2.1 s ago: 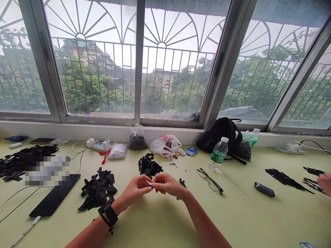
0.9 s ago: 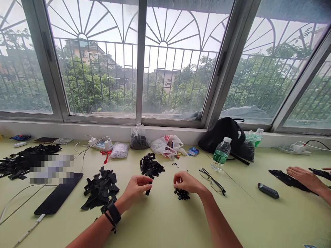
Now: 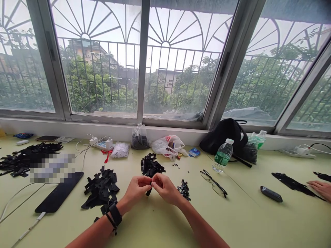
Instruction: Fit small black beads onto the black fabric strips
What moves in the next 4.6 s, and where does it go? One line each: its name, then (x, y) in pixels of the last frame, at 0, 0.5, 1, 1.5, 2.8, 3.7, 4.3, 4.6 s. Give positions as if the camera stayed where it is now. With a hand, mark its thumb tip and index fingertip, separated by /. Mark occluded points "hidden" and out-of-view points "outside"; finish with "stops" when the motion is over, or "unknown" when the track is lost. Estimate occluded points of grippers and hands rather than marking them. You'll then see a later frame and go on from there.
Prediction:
black fabric strip: (149, 190) (150, 190) (149, 192) (150, 193) (151, 189) (151, 178) hidden hidden
left hand: (154, 187)/(156, 183) (154, 184)/(156, 182) (155, 186)/(154, 187) (156, 188)/(151, 191) (154, 186)/(154, 184) (151, 178)/(149, 176) (152, 183)/(153, 183) (132, 176)/(136, 175)

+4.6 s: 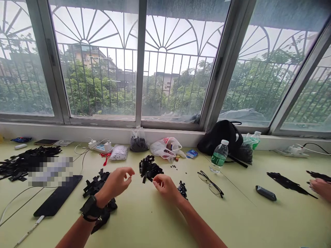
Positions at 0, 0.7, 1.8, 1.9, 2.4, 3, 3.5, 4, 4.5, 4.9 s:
black fabric strip: hidden hidden (140, 174) (140, 174) (142, 176) (141, 177) (138, 179) (143, 178) (150, 184) (150, 186)
small black bead: hidden hidden hidden hidden hidden hidden (171, 193) (152, 194) stops
left hand: (131, 178)/(135, 177) (105, 169)/(103, 174) (139, 173)/(143, 170) (140, 173)/(143, 170) (142, 175)/(144, 170) (143, 172)/(143, 175) (143, 174)/(143, 172) (145, 178)/(144, 176) (150, 184)/(150, 184) (151, 186)/(150, 187)
right hand: (155, 183)/(153, 185) (164, 176)/(163, 179) (177, 197)/(176, 195) (178, 197)/(177, 195) (178, 197)/(177, 196) (177, 198)/(176, 196) (173, 192)/(173, 193) (154, 196)/(153, 195) (150, 182)/(153, 187) (151, 184)/(158, 190)

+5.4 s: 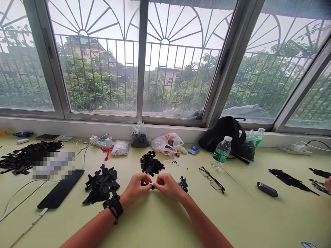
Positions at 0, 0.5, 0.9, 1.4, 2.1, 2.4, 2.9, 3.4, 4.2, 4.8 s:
left hand: (153, 185)/(153, 186) (151, 187)/(153, 187) (154, 185)/(155, 185) (155, 185)/(155, 186) (156, 186)/(156, 185) (154, 183)/(155, 179) (153, 180)/(153, 176) (152, 180)/(152, 176) (153, 182)/(153, 178) (154, 182)/(153, 180)
right hand: (155, 185)/(160, 188) (156, 186)/(160, 190) (155, 182)/(160, 186) (153, 181)/(160, 184) (166, 179)/(166, 181) (173, 189)/(171, 187) (172, 189)/(172, 189) (172, 187)/(172, 187) (153, 180)/(154, 182) (151, 180)/(153, 181)

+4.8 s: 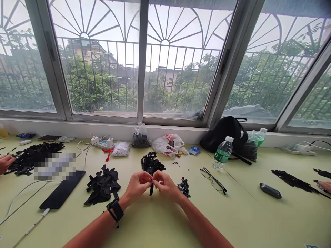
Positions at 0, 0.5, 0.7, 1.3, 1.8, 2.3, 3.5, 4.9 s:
black fabric strip: (152, 188) (153, 188) (152, 189) (152, 189) (151, 190) (154, 187) (150, 180) hidden
left hand: (155, 183)/(154, 181) (155, 183)/(155, 180) (155, 183)/(155, 179) (155, 184)/(155, 180) (156, 186)/(155, 183) (156, 185)/(154, 178) (151, 176)/(150, 174) (120, 171)/(123, 165)

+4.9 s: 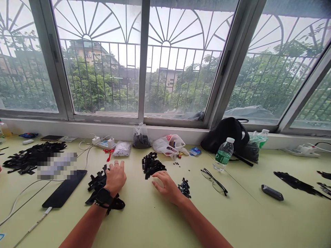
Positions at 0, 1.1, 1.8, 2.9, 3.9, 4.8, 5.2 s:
black fabric strip: hidden hidden (126, 162) (146, 174) (155, 184) (156, 190) (156, 190)
small black bead: hidden hidden hidden (170, 191) (157, 190) hidden hidden
left hand: (121, 171)/(123, 166) (117, 166)/(118, 164) (126, 161)/(127, 158) (147, 176)/(146, 162) (155, 188)/(156, 179) (154, 190)/(155, 185) (154, 190)/(155, 186)
right hand: (154, 184)/(151, 179) (180, 188)/(180, 189) (183, 196)/(181, 195) (166, 186)/(166, 185) (158, 179)/(156, 178) (158, 188)/(159, 185) (158, 188)/(159, 186)

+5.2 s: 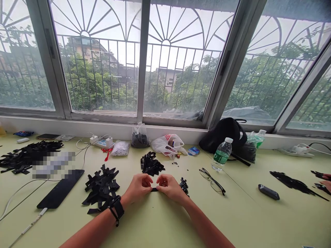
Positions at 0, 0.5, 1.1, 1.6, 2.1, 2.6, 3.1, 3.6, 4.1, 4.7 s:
right hand: (157, 188)/(157, 185) (156, 184)/(156, 180) (185, 175)/(186, 177) (184, 180)/(184, 181) (184, 181)/(184, 181) stops

